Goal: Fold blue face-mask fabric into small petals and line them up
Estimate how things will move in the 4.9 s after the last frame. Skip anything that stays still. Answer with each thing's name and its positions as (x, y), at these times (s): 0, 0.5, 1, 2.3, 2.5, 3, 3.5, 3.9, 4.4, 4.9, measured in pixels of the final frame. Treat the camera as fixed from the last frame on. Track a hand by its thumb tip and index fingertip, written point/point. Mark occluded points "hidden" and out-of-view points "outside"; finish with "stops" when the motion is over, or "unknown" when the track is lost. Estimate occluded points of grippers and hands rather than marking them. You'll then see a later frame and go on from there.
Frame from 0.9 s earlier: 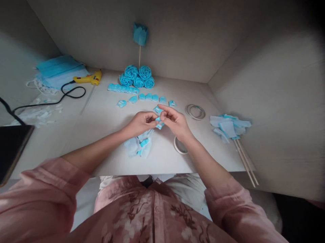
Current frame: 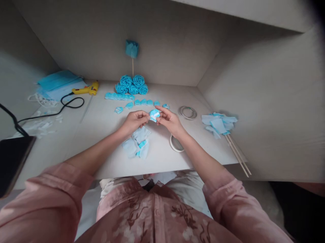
folded blue mask petal: (155, 115) (152, 117) (152, 116) (121, 108) (115, 106) stops
right hand: (156, 119)/(154, 107) (155, 120)/(153, 107) (157, 120)/(154, 106) (164, 111)/(160, 106) (163, 111)/(161, 106) (164, 111)/(161, 107) (166, 110)/(162, 106) (189, 99)/(180, 97) (188, 98)/(185, 107) (189, 98)/(185, 107)

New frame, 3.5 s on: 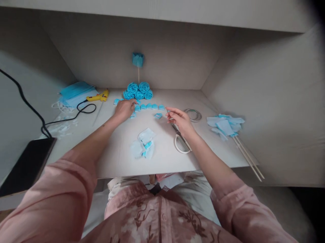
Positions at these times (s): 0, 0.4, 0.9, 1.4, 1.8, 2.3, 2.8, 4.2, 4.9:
folded blue mask petal: (158, 116) (158, 116) (158, 116) (158, 116) (158, 116) (158, 116) (155, 115) (147, 117) (149, 120)
left hand: (133, 106)/(137, 104) (123, 105)/(126, 101) (106, 100)/(109, 97) (115, 109)/(117, 105) (121, 108)/(120, 98) (125, 107)/(127, 104) (138, 111)/(141, 108) (150, 122)/(147, 124) (149, 120)/(148, 123)
right hand: (170, 113)/(166, 109) (192, 102)/(183, 100) (191, 101)/(189, 110) (192, 101)/(188, 109) (192, 101)/(189, 109) (167, 112)/(166, 114) (158, 118)/(155, 109) (154, 113)/(151, 105) (158, 108)/(155, 104)

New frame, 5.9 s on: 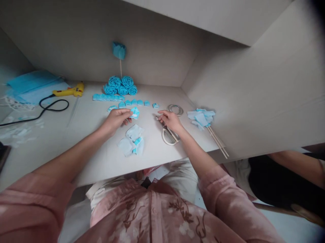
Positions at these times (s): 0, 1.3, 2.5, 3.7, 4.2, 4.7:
folded blue mask petal: (135, 113) (133, 111) (143, 118) (142, 129) (140, 126) (140, 121)
left hand: (134, 114)/(132, 118) (133, 112)/(132, 117) (142, 119)/(137, 125) (143, 126)/(141, 132) (143, 124)/(138, 129) (143, 120)/(138, 123)
right hand: (162, 116)/(157, 113) (159, 117)/(161, 119) (163, 113)/(161, 114) (149, 126)/(146, 128) (147, 127)/(143, 127) (201, 120)/(196, 110)

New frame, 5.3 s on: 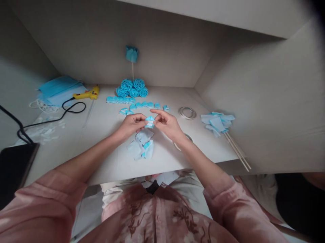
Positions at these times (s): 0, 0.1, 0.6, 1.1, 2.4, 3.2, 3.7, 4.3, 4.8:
folded blue mask petal: (150, 122) (149, 122) (146, 119) (148, 118) (147, 113) (148, 120) (153, 64) (142, 118) (142, 118)
white-handled scissors: (179, 143) (179, 143) (179, 143) (179, 143) (179, 143) (179, 143) (179, 143) (179, 143) (178, 136)
left hand: (150, 122)/(146, 124) (150, 122)/(146, 124) (148, 118)/(144, 120) (147, 116)/(144, 120) (146, 116)/(142, 120) (149, 120)/(143, 124) (129, 106)/(129, 104) (119, 105)/(120, 99) (120, 105)/(120, 100)
right hand: (154, 123)/(149, 112) (154, 123)/(149, 112) (148, 119)/(142, 110) (150, 118)/(146, 110) (152, 114)/(150, 115) (152, 117)/(151, 119) (154, 72)/(154, 77) (158, 113)/(148, 106) (180, 141)/(176, 132)

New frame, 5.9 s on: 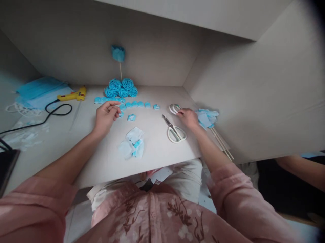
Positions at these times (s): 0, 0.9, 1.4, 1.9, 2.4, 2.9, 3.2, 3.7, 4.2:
white-handled scissors: (174, 130) (170, 130) (171, 127) (161, 133) (154, 136) (146, 135) stops
thin white tape roll: (176, 109) (141, 118) (135, 112) (129, 114) (126, 116) (130, 119) (129, 117) (129, 118) (130, 121)
left hand: (118, 107)/(120, 104) (139, 123)/(137, 127) (129, 110)/(131, 119) (127, 108)/(134, 120) (127, 108)/(135, 120) (130, 112)/(138, 123) (127, 109)/(139, 121) (128, 108)/(138, 119) (131, 114)/(143, 121)
right hand: (178, 114)/(177, 113) (164, 124)/(160, 117) (172, 128)/(172, 120) (161, 140)/(151, 132) (161, 131)/(140, 137) (151, 129)/(133, 141) (151, 130)/(133, 142) (150, 131)/(135, 138) (146, 129)/(131, 139)

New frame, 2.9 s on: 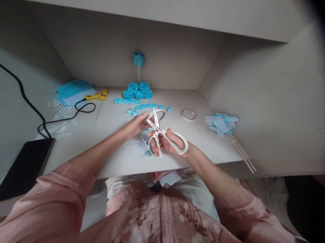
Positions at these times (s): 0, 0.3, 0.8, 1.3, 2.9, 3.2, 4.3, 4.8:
white-handled scissors: (162, 135) (162, 135) (162, 135) (161, 134) hidden (163, 142) (171, 136) (168, 133)
thin white tape roll: (156, 116) (155, 115) (154, 115) (157, 117) (148, 110) (149, 111) (156, 116) (156, 115)
left hand: (149, 111)/(154, 123) (147, 108)/(155, 121) (147, 108)/(155, 119) (150, 113)/(159, 122) (146, 109)/(148, 114) (144, 107)/(148, 117) (149, 111)/(152, 125) (149, 109)/(152, 126)

